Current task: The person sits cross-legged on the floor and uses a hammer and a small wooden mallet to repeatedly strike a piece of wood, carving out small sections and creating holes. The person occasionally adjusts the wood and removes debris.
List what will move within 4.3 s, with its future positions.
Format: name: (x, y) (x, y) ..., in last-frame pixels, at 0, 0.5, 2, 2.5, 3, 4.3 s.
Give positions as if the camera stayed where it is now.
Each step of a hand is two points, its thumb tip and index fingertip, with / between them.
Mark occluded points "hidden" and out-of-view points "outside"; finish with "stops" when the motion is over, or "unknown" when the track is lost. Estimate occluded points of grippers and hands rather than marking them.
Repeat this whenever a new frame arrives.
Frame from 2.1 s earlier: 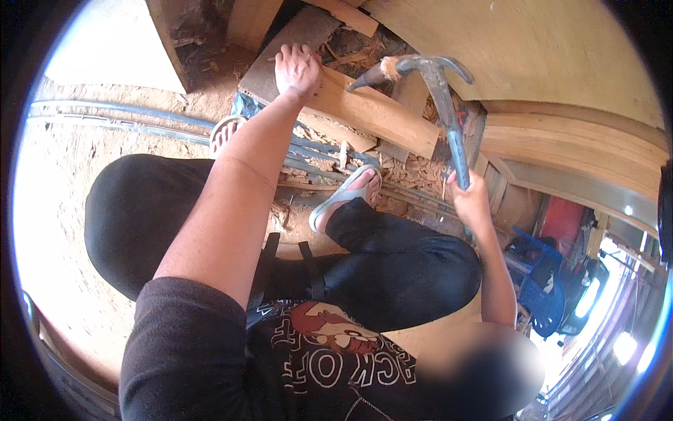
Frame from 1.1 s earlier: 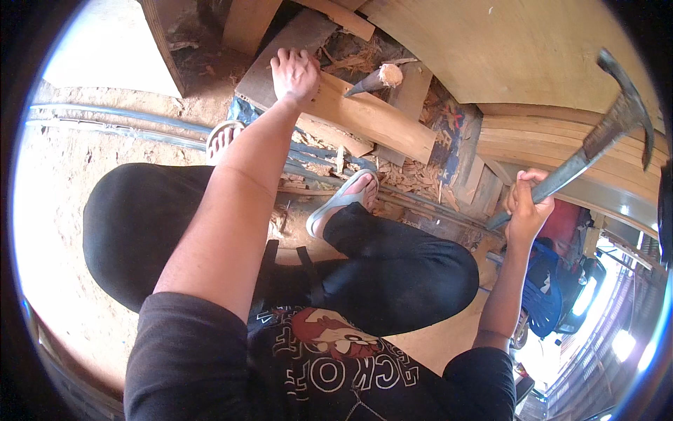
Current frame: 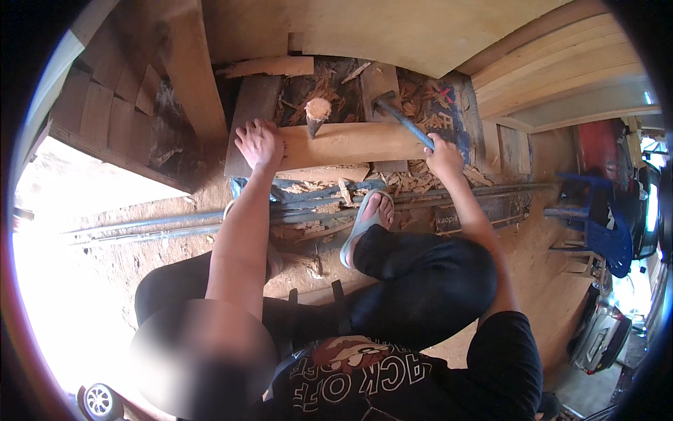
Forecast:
claw hammer with blue handle: (412, 127) (427, 132) stops
right hand: (427, 149)/(432, 135) (357, 120)/(351, 83) (325, 123)/(333, 123) (323, 125)/(327, 120) (291, 92)/(292, 91) (284, 93)/(285, 91)

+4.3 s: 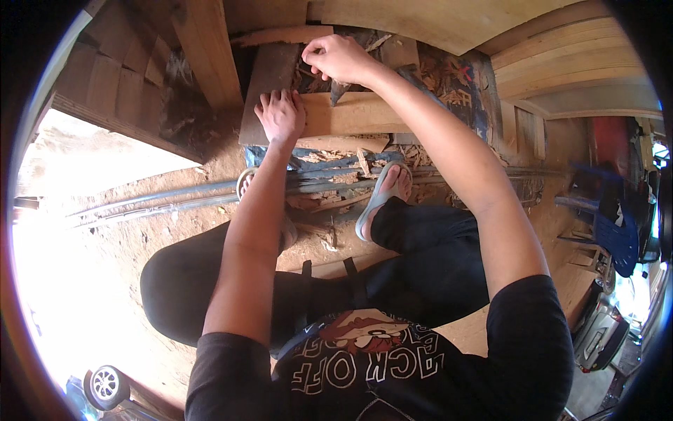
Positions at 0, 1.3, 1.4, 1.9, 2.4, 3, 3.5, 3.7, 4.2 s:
chisel with wooden handle: (339, 88) (348, 89) (347, 92) (345, 101) (350, 82) (337, 80) (327, 80) (327, 80) (338, 78)
left hand: (294, 93)/(288, 95) (320, 95)/(307, 92) (319, 98)/(308, 94) (317, 103)/(308, 96) (319, 95)/(306, 92) (303, 106)/(301, 95) (307, 109)/(299, 95) (309, 106)/(301, 97) (316, 97)/(302, 95)
right hand: (305, 59)/(306, 58) (355, 99)/(355, 97) (350, 103)/(349, 99) (348, 113)/(343, 105) (327, 21)/(339, 10) (324, 58)/(344, 61) (318, 62)/(331, 64) (316, 63)/(329, 64) (318, 84)/(327, 72)

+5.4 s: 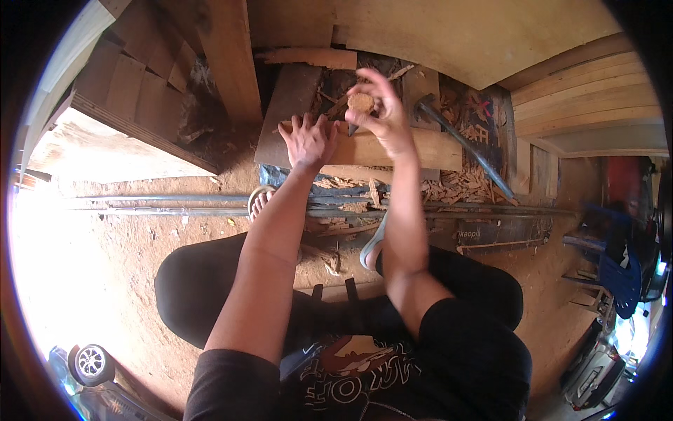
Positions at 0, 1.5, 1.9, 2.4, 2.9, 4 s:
chisel with wooden handle: (359, 109) (379, 109) (377, 42) (400, 107) (363, 111) (364, 113)
left hand: (334, 125)/(322, 120) (337, 125)/(320, 117) (328, 122)/(317, 116) (290, 112)/(288, 103) (298, 111)/(299, 106) (302, 114)/(302, 112)
right hand: (342, 114)/(359, 78) (354, 105)/(366, 111) (373, 21)/(375, 26) (403, 103)/(409, 106) (359, 124)/(373, 107) (353, 129)/(366, 111)

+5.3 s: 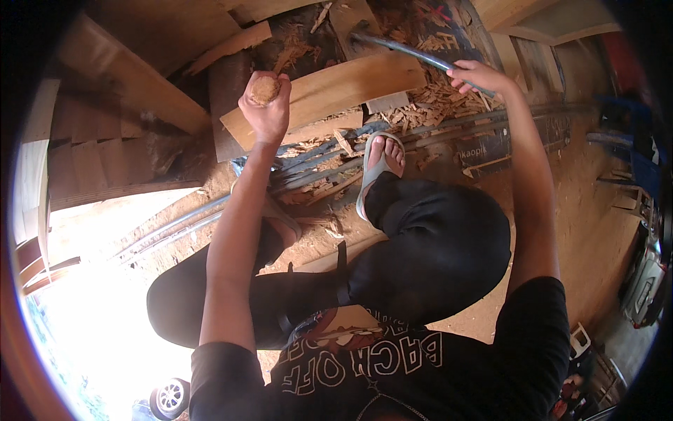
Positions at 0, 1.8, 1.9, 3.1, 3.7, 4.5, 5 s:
claw hammer with blue handle: (419, 55) (401, 57) (401, 55) (401, 38) outside (361, 65) (398, 20)
chisel with wooden handle: (264, 93) (252, 95) (253, 92) (261, 75) (263, 80) (267, 81) (269, 81)
left hand: (283, 75)/(277, 82) (274, 79)/(271, 85) (274, 78)/(271, 84) (288, 66)/(281, 70) (290, 65)/(282, 69) (295, 69)/(289, 67) (297, 68)/(291, 67)
right hand: (447, 74)/(452, 66) (420, 82)/(423, 64) (419, 83)/(422, 69) (423, 99)/(426, 95) (432, 98)/(424, 64) (417, 112)/(415, 84) (425, 109)/(423, 91)

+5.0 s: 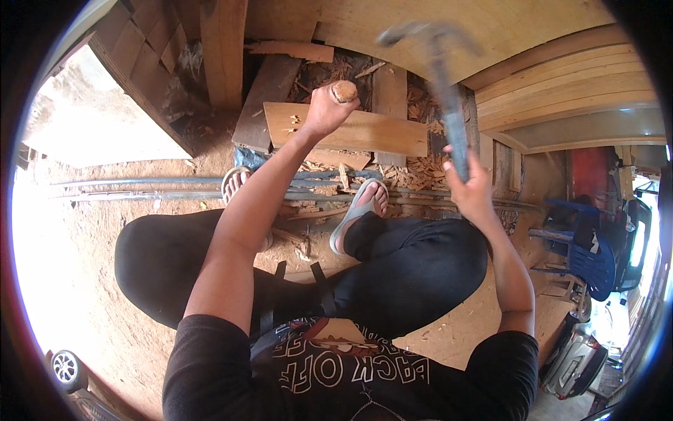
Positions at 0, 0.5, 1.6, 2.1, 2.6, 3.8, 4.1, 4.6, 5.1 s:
claw hammer with blue handle: (450, 105) (487, 98) (390, 108) (422, 105) (547, 89) (555, 92) (413, 110) (422, 118) (417, 116)
left hand: (356, 100)/(350, 96) (313, 122)/(304, 97) (295, 109)/(288, 102) (295, 109)/(289, 102) (295, 109)/(289, 103) (295, 110)/(289, 101) (296, 112)/(290, 103) (291, 112)/(285, 104) (290, 112)/(285, 104)
right hand: (446, 167)/(446, 156) (471, 169)/(470, 156) (436, 162)/(445, 170) (458, 152)/(463, 163) (496, 141)/(502, 150) (515, 137)/(518, 143) (442, 163)/(447, 165) (430, 143)/(440, 142) (436, 126)/(446, 113)

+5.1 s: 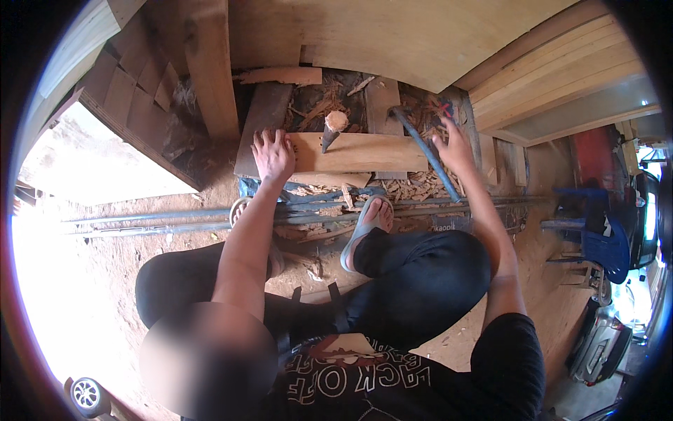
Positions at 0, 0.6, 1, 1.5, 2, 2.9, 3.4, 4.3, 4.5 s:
chisel with wooden handle: (331, 129) (332, 138) (336, 139) (348, 145) (356, 147) (358, 169) (355, 152) (396, 192) (401, 188)
left hand: (287, 139)/(281, 131) (291, 140)/(284, 132) (292, 140)/(285, 132) (292, 140)/(285, 133) (289, 141)/(282, 134) (286, 141)/(280, 137) (286, 141)/(280, 135) (260, 142)/(262, 128) (254, 130)/(257, 117)
right hand: (431, 135)/(440, 120) (340, 152)/(348, 143) (353, 141)/(350, 137) (356, 144)/(357, 139) (366, 144)/(360, 141) (354, 178)/(355, 180) (370, 156)/(367, 147) (396, 208)/(401, 190) (405, 205)/(407, 188)

